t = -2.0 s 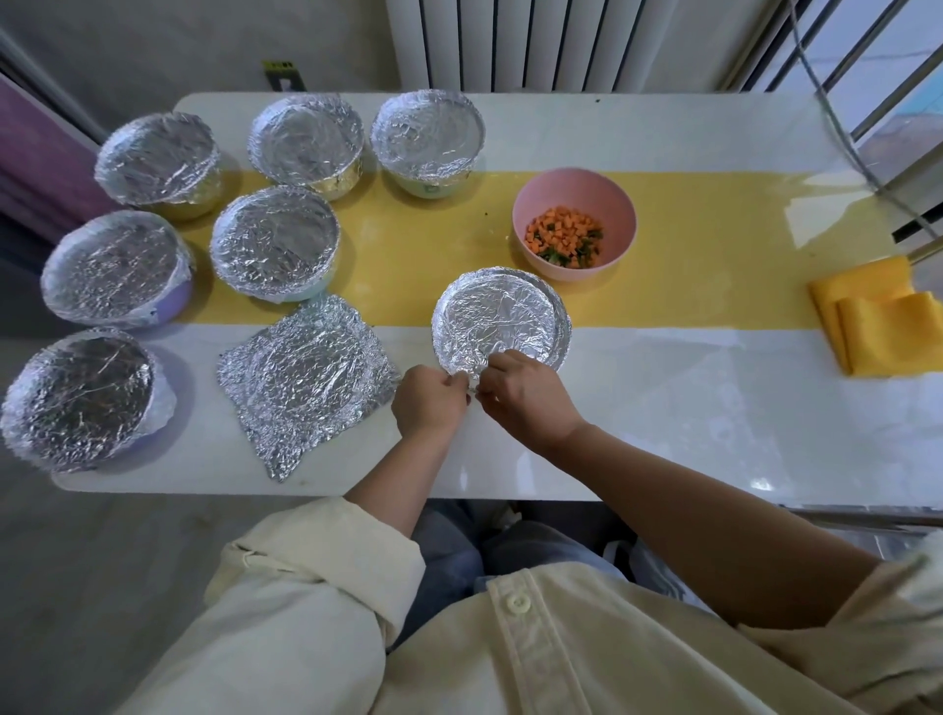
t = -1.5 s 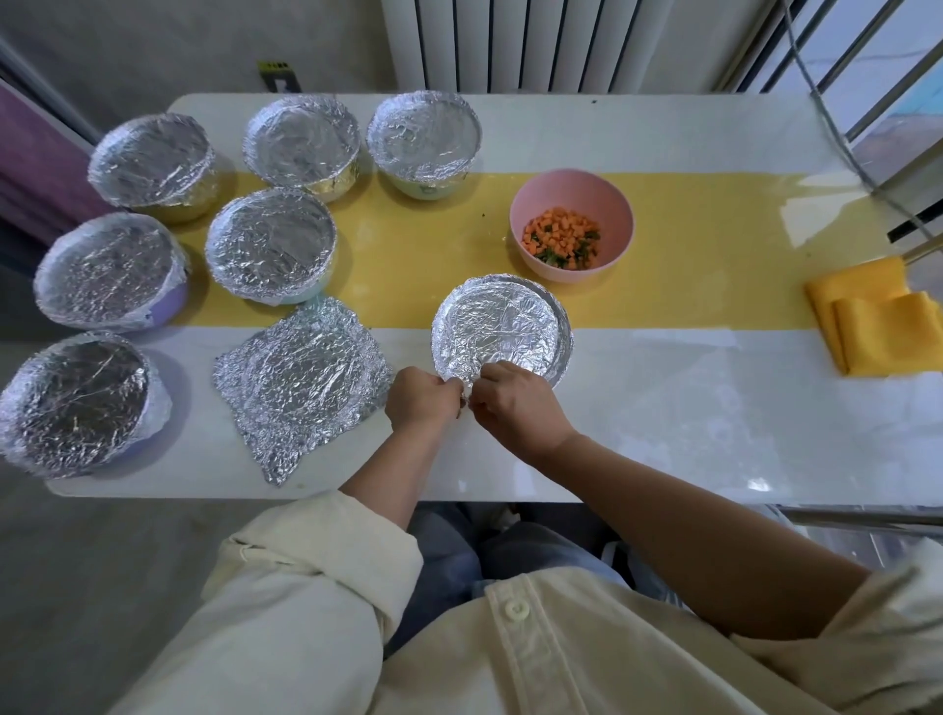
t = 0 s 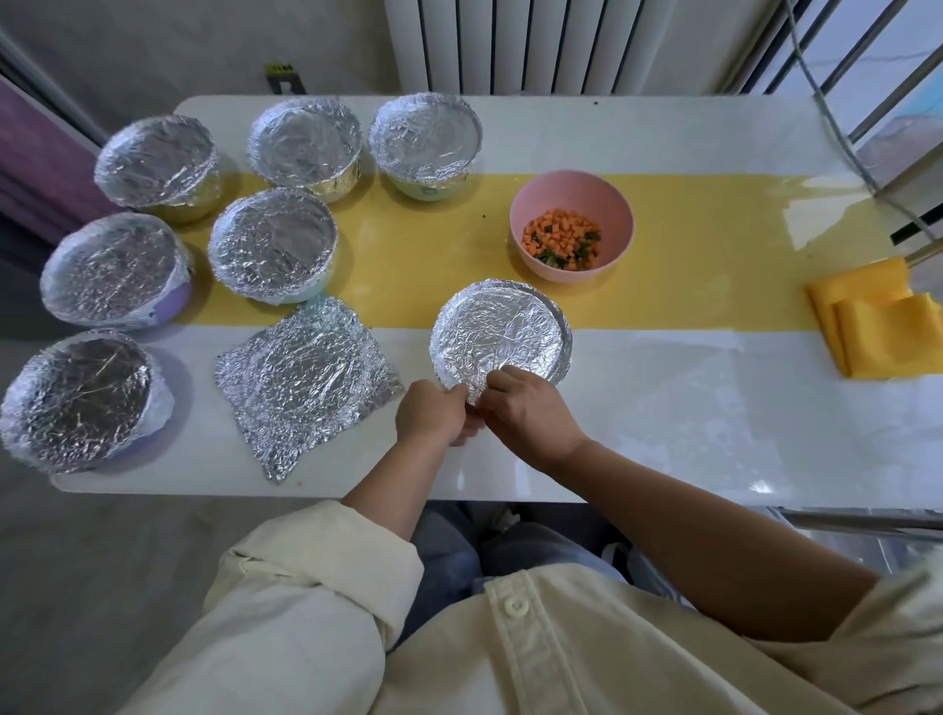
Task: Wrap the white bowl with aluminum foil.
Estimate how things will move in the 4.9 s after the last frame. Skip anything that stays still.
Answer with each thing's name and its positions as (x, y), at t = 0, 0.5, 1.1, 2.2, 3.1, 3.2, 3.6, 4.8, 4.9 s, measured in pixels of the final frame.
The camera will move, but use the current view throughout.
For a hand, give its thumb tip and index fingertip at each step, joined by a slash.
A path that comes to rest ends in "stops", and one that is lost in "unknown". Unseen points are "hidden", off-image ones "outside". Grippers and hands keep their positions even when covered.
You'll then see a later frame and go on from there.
left hand: (464, 390)/(471, 413) (461, 389)/(463, 413) (464, 394)/(469, 416) (470, 390)/(474, 408) (454, 383)/(463, 397) (450, 383)/(459, 397) (456, 370)/(464, 405) (459, 385)/(466, 398) (453, 382)/(458, 394)
right hand: (492, 410)/(498, 418) (485, 410)/(487, 413) (492, 410)/(495, 418) (494, 403)/(500, 414) (495, 401)/(501, 407) (494, 403)/(499, 408) (488, 395)/(495, 404) (491, 403)/(492, 393) (497, 400)/(503, 400)

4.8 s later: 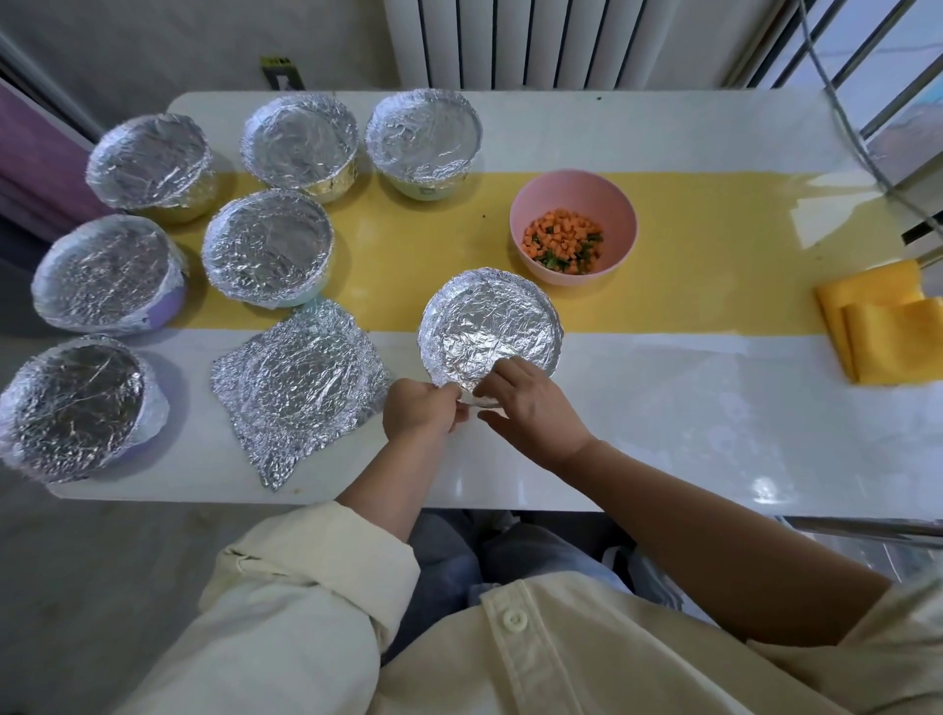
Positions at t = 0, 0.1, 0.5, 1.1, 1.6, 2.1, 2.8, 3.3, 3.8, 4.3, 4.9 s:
foil-covered white bowl: (491, 332) (489, 332) (497, 328) (494, 337) (494, 339) (493, 339) (498, 341) (490, 341) (489, 343) (489, 343) (528, 355)
left hand: (457, 391)/(464, 405) (451, 388)/(456, 401) (455, 389)/(466, 401) (442, 346)/(430, 376) (422, 323)/(433, 311) (437, 303)/(455, 320) (436, 304)/(451, 330) (419, 316)/(422, 300) (420, 338)/(439, 359) (419, 343)/(431, 368) (460, 345)/(463, 373)
right hand: (490, 410)/(490, 400) (496, 407)/(502, 408) (491, 397)/(501, 409) (589, 316)/(584, 300) (559, 316)/(537, 309) (546, 297)/(521, 310) (545, 290)/(521, 300) (564, 335)/(558, 326) (554, 357)/(538, 371) (563, 352)/(554, 376) (591, 371)/(583, 393)

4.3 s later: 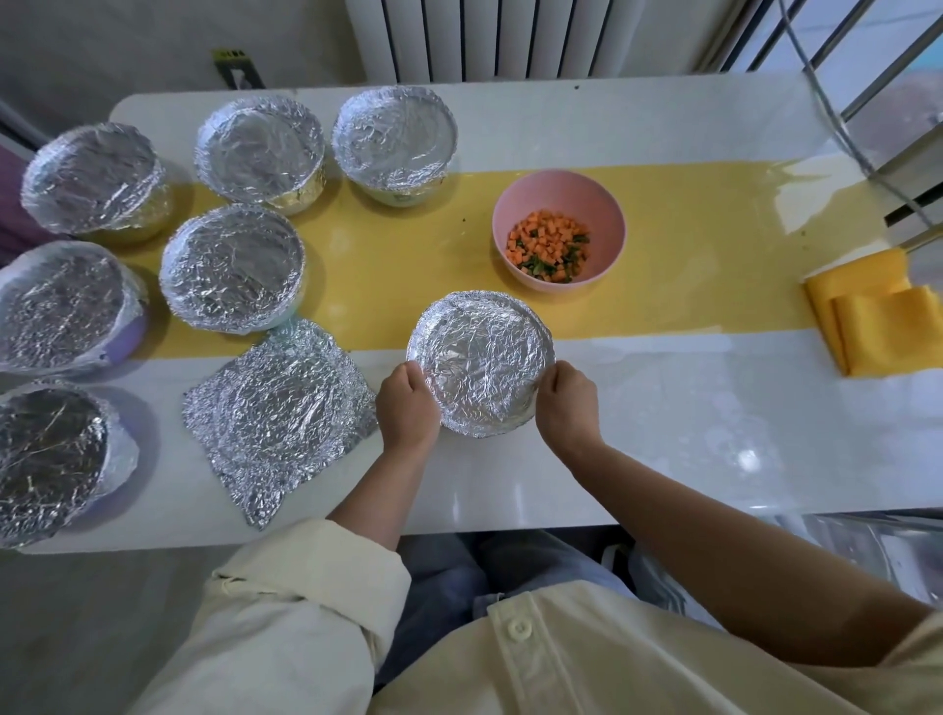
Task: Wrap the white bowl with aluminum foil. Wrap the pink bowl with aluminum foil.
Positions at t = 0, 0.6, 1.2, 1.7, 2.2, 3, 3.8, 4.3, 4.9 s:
foil-covered white bowl: (480, 363) (521, 373) (678, 337) (689, 266) (589, 193) (555, 165) stops
pink bowl of diced vegetables: (558, 229) (558, 229) (558, 229) (547, 235) (466, 254) (460, 308) (492, 366) stops
square aluminum foil sheet: (278, 416) (278, 416) (278, 416) (278, 416) (278, 416) (278, 416) (289, 402) (276, 417) (312, 396)
left hand: (405, 365)/(420, 393) (449, 366)/(454, 397) (526, 296)/(536, 317) (497, 270)/(504, 263) (409, 279)/(419, 276) (402, 335)/(414, 327) (278, 456)/(288, 448) (230, 481)/(234, 497) (262, 453)/(263, 452)
right hand: (557, 366)/(550, 393) (587, 386)/(580, 408) (729, 372)/(715, 379) (724, 305)/(705, 309) (615, 235)/(611, 236) (511, 316)/(499, 305) (406, 371)/(376, 344) (354, 433)/(387, 389) (365, 430)/(381, 412)

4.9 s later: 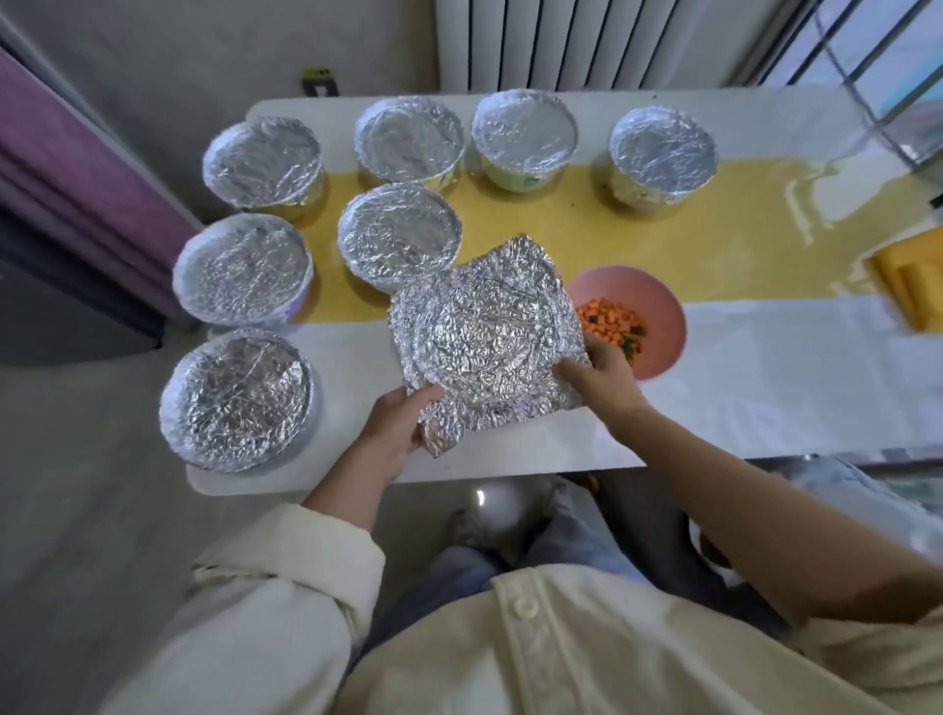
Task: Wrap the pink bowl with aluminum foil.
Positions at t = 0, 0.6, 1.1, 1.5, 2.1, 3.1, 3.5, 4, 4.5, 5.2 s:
square aluminum foil sheet: (488, 341) (620, 312) (615, 321) (614, 323) (612, 328) (624, 334) (622, 326) (640, 321) (632, 334) (637, 330)
left hand: (444, 391)/(442, 392) (541, 304)/(531, 323) (532, 282)/(529, 315) (544, 282)/(544, 306) (544, 299)/(559, 308) (648, 379)/(595, 289) (594, 364)/(571, 281) (640, 312)/(603, 267) (586, 301)/(580, 283) (606, 300)/(580, 283)
right hand: (554, 361)/(554, 352) (712, 325)/(702, 369) (712, 308)/(709, 330) (708, 300)/(700, 325) (686, 306)/(664, 323) (637, 266)/(624, 260) (679, 284)/(672, 290) (668, 291)/(673, 252) (671, 284)/(657, 275) (655, 296)/(653, 263)

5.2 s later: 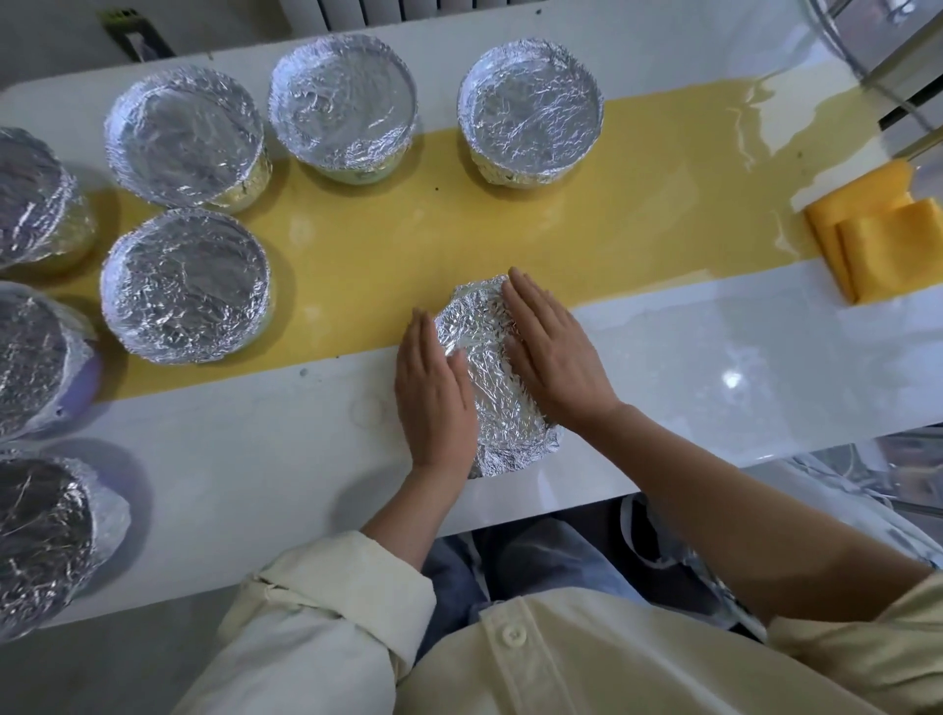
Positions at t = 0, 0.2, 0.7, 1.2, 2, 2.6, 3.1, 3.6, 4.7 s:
square aluminum foil sheet: (494, 376) (489, 377) (494, 376) (498, 380) (485, 376) (465, 397) (463, 406) (466, 399) (470, 401)
left hand: (449, 346)/(424, 317) (418, 362)/(418, 318) (422, 333)/(424, 322) (441, 312)/(445, 308) (420, 368)/(391, 334) (393, 385)/(393, 366) (363, 384)/(370, 369) (406, 438)/(403, 451) (416, 434)/(410, 440)
right hand: (512, 329)/(509, 283) (521, 317)/(513, 285) (519, 303)/(513, 280) (481, 301)/(471, 294) (567, 363)/(559, 353) (541, 345)/(528, 324) (456, 403)/(457, 387) (467, 464)/(473, 478) (455, 476)/(456, 484)

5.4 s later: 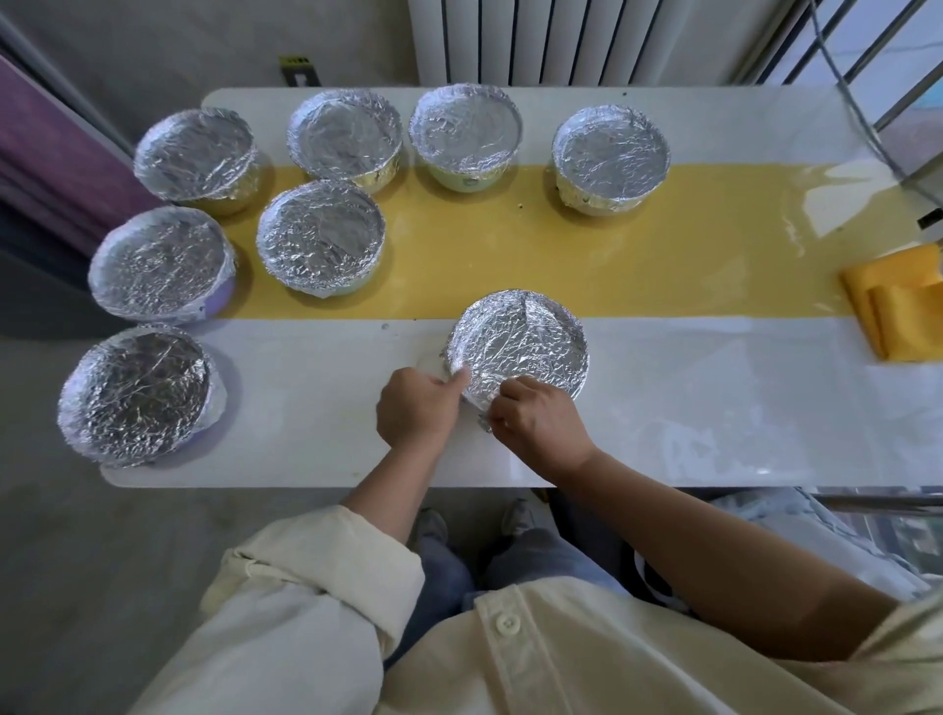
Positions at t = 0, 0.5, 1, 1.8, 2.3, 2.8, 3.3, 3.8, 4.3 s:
left hand: (462, 368)/(452, 403) (455, 388)/(458, 406) (449, 379)/(447, 398) (447, 386)/(454, 411) (466, 375)/(468, 415) (462, 388)/(469, 412) (476, 374)/(478, 410) (465, 391)/(472, 404) (475, 386)/(482, 408)
right hand: (495, 405)/(508, 424) (491, 405)/(495, 425) (483, 435)/(489, 409) (496, 407)/(497, 423) (490, 412)/(490, 418) (509, 411)/(517, 422) (503, 413)/(504, 422) (486, 420)/(487, 412) (507, 408)/(512, 417)

